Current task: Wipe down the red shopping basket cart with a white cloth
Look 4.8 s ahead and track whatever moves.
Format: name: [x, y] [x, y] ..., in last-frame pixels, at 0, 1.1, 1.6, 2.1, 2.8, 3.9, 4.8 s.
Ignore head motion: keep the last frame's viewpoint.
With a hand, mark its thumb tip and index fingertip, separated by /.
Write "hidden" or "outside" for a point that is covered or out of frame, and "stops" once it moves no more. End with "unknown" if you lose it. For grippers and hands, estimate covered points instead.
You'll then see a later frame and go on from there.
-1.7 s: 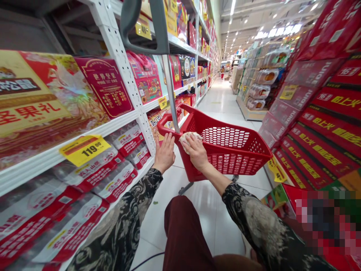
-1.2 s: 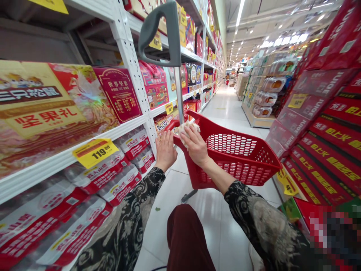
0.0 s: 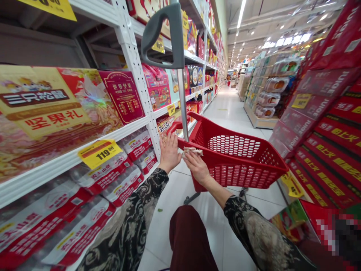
red shopping basket cart: [226, 157] [221, 154] [220, 152] [217, 151] [216, 155] [219, 161] [221, 162]
white cloth: [191, 153] [200, 144] [231, 155] [237, 159] [258, 169] [269, 177] [253, 184]
left hand: [179, 153]/[177, 135] [185, 156]/[187, 139] [206, 161]/[209, 146] [212, 163]/[212, 149] [212, 168]/[212, 153] [220, 180]/[218, 163] [254, 187]/[255, 174]
right hand: [188, 164]/[183, 160] [197, 157]/[192, 151] [231, 162]/[226, 153] [239, 164]/[233, 156] [260, 176]/[254, 165] [268, 187]/[260, 174] [256, 191]/[250, 175]

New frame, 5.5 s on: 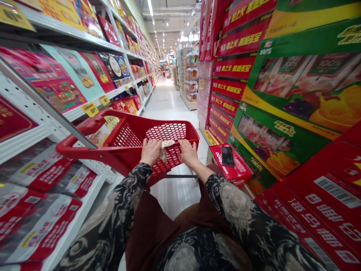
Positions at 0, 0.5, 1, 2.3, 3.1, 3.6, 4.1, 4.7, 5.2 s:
white cloth: [164, 148] [158, 147] [165, 142] [137, 145] [139, 140] [147, 145] [148, 144] [162, 147] [154, 149]
left hand: [160, 146]/[161, 144] [153, 145]/[154, 141] [161, 143]/[164, 134] [147, 153]/[146, 148] [145, 150]/[145, 142] [148, 148]/[147, 142] [147, 147]/[143, 144] [158, 149]/[157, 144] [155, 155]/[150, 139]
right hand: [183, 152]/[177, 141] [170, 152]/[166, 146] [168, 141]/[163, 140] [184, 151]/[183, 140] [185, 151]/[183, 140] [184, 151]/[183, 140] [184, 152]/[183, 140] [179, 151]/[178, 139] [153, 151]/[153, 144]

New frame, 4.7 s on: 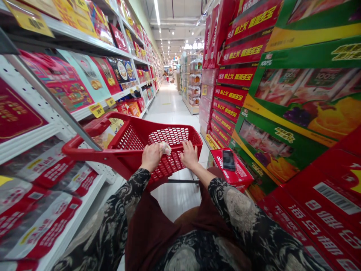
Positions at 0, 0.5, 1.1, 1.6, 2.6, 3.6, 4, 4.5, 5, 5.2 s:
red shopping basket cart: [147, 146] [144, 145] [146, 147] [144, 147] [145, 147] [147, 146] [148, 146] [148, 146] [153, 145] [155, 146]
white cloth: [165, 148] [157, 150] [180, 147] [191, 145] [185, 146] [185, 143] [177, 145] [175, 145] [176, 143] [179, 141]
left hand: [161, 150]/[160, 146] [158, 156]/[154, 141] [162, 156]/[160, 150] [165, 158]/[165, 149] [170, 158]/[172, 147] [160, 158]/[160, 145] [161, 157]/[160, 145] [162, 157]/[161, 144] [167, 156]/[166, 143] [161, 155]/[161, 143]
right hand: [181, 153]/[180, 142] [156, 152]/[157, 145] [180, 148]/[178, 144] [191, 148]/[188, 143] [184, 149]/[181, 143] [184, 146]/[181, 140] [176, 148]/[172, 143] [175, 148]/[170, 143] [174, 145]/[170, 140] [178, 144]/[175, 139]

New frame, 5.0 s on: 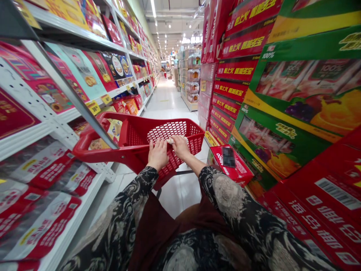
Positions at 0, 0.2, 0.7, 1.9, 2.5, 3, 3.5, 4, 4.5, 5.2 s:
red shopping basket cart: [151, 143] [153, 144] [156, 143] [155, 143] [154, 143] [154, 142] [145, 147] [153, 142] [165, 137] [169, 136]
white cloth: [175, 141] [178, 138] [176, 139] [166, 138] [142, 141] [141, 141] [132, 151] [147, 140] [168, 131] [166, 123]
left hand: [166, 154]/[165, 141] [161, 154]/[160, 141] [163, 153]/[163, 140] [132, 151]/[131, 145] [126, 147]/[125, 143] [127, 146]/[127, 143] [115, 155]/[113, 153] [135, 147]/[134, 145] [154, 142]/[149, 138] [161, 140]/[156, 127]
right hand: [174, 143]/[169, 138] [178, 141]/[174, 136] [178, 141]/[173, 136] [168, 139]/[164, 135] [141, 143]/[132, 140] [141, 142]/[133, 140] [132, 150]/[122, 148] [149, 143]/[139, 139] [169, 134]/[162, 129] [165, 126]/[165, 115]

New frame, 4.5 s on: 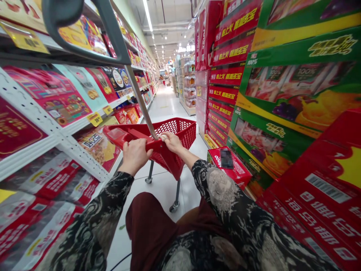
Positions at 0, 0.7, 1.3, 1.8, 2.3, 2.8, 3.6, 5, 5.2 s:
white cloth: [164, 137] [161, 130] [155, 125] [154, 103] [163, 142] [169, 147] [165, 142] [168, 139] [168, 138]
left hand: [150, 149]/[146, 145] [157, 146]/[152, 134] [153, 134]/[151, 125] [152, 136]/[145, 122] [153, 135]/[149, 124] [155, 134]/[151, 123] [156, 134]/[152, 124] [155, 144]/[153, 134] [157, 142]/[153, 132]
right hand: [165, 139]/[159, 136] [160, 133]/[159, 122] [157, 132]/[151, 122] [152, 118]/[140, 115] [165, 147]/[159, 136] [172, 154]/[167, 145] [169, 150]/[163, 139] [170, 144]/[165, 133] [171, 142]/[165, 132]

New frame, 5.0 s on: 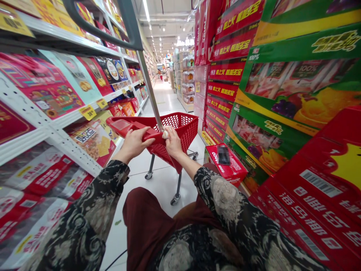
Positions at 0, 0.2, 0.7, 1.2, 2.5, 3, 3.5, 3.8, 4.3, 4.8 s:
red shopping basket cart: [162, 135] [160, 135] [160, 136] [162, 136] [161, 138] [161, 138] [160, 138] [159, 138] [156, 138] [155, 138]
white cloth: [166, 134] [166, 133] [173, 128] [168, 124] [174, 124] [170, 129] [173, 132] [183, 122] [163, 134] [164, 131]
left hand: [152, 138]/[151, 129] [155, 137]/[151, 126] [164, 134]/[160, 121] [164, 134]/[160, 126] [162, 133]/[154, 125] [165, 134]/[158, 125] [162, 135]/[154, 125] [163, 135]/[153, 126] [160, 135]/[152, 126] [161, 139]/[153, 125]
right hand: [168, 139]/[163, 127] [169, 137]/[164, 127] [175, 131]/[169, 122] [170, 130]/[163, 119] [177, 126]/[173, 115] [173, 133]/[169, 123] [174, 133]/[170, 126] [182, 121]/[182, 119] [164, 134]/[161, 130] [166, 131]/[161, 124]

